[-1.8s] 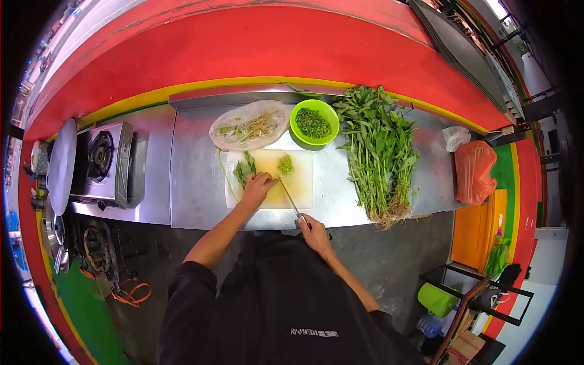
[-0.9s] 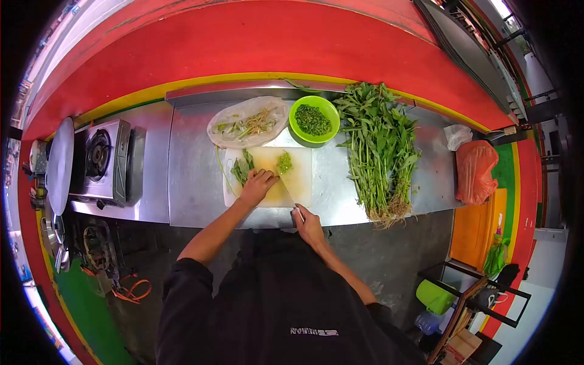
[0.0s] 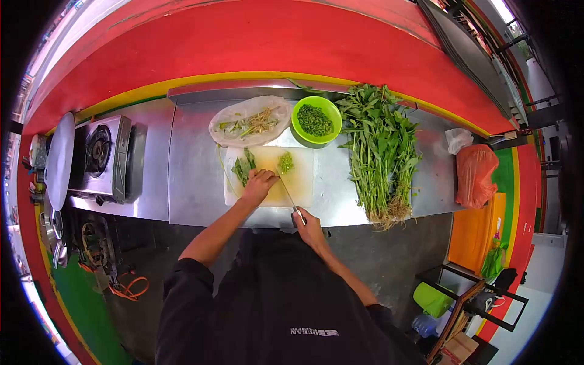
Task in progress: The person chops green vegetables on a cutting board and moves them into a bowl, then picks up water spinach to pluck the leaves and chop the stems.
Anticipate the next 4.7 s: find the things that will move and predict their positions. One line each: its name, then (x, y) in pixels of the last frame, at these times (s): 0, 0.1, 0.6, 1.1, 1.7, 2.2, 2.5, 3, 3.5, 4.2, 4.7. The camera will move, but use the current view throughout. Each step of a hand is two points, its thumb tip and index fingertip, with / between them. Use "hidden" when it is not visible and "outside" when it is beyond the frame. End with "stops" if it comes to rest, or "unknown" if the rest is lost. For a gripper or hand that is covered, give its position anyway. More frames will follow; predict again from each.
kitchen knife: (289, 197) (290, 197) (289, 195) (288, 191) (287, 188) (284, 186) (287, 191) (285, 185) stops
right hand: (295, 211)/(296, 205) (295, 210)/(296, 205) (293, 208)/(294, 201) (292, 202)/(293, 196) (291, 200)/(292, 195) (289, 197)/(290, 191) (291, 202)/(293, 197) (291, 197)/(291, 191) stops

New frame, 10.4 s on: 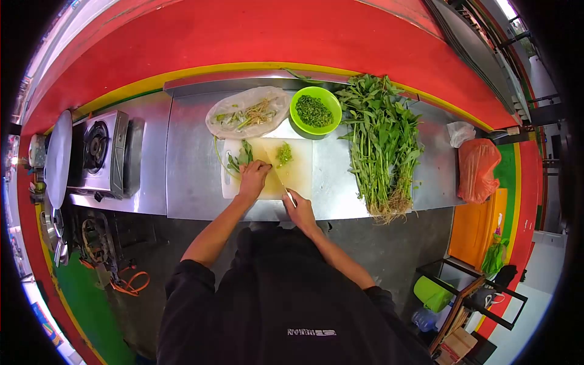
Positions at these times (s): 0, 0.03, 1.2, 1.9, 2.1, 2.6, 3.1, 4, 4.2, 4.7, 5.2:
kitchen knife: (281, 182) (281, 183) (285, 186) (291, 178) (291, 185) (289, 189) (287, 187) (274, 192) (273, 193) (268, 193) (292, 189)
long thin water spinach stem: (227, 171) (227, 171) (228, 170) (226, 168) (226, 168) (226, 170) (223, 167) (219, 163) (224, 162) (180, 176) (195, 166)
left hand: (268, 169)/(271, 165) (268, 169)/(271, 165) (270, 170)/(272, 166) (273, 168)/(283, 155) (270, 169)/(275, 159) (268, 169)/(270, 167) (253, 172)/(253, 167) (235, 169)/(234, 163) (221, 168)/(221, 164) (156, 165)/(153, 158) (200, 151)/(200, 144)
right hand: (285, 193)/(287, 186) (285, 194)/(287, 187) (292, 203)/(291, 189) (298, 201)/(299, 188) (299, 202)/(300, 191) (298, 210)/(298, 199) (298, 208)/(297, 198) (289, 212)/(288, 202) (289, 212)/(289, 203) (283, 214)/(281, 202) (302, 209)/(301, 198)

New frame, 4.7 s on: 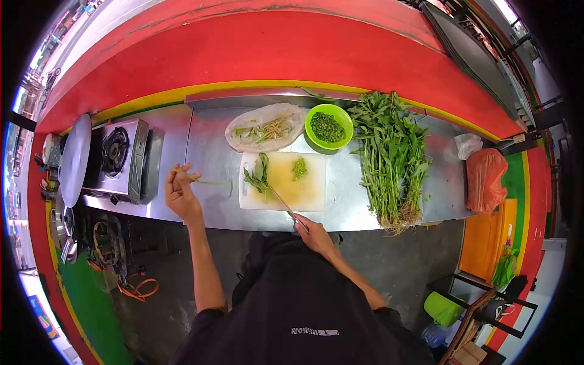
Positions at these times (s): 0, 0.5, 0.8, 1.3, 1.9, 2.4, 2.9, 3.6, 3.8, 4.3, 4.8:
kitchen knife: (284, 203) (307, 200) (311, 201) (306, 209) (307, 208) (309, 208) (306, 202) stops
long thin water spinach stem: (203, 182) (218, 173) (250, 200) stops
left hand: (181, 169)/(178, 163) (223, 159)/(223, 153) (291, 188)/(293, 183) (286, 186)/(286, 183) (289, 189)/(293, 185) stops
right hand: (298, 223)/(296, 212) (316, 219)/(315, 209) (320, 223)/(320, 212) (316, 230)/(316, 220) (317, 229)/(317, 220) (318, 226)/(318, 219) (317, 220)/(316, 214) (314, 218)/(314, 211) (316, 219)/(315, 212) (314, 217)/(314, 211) (312, 215)/(313, 209)

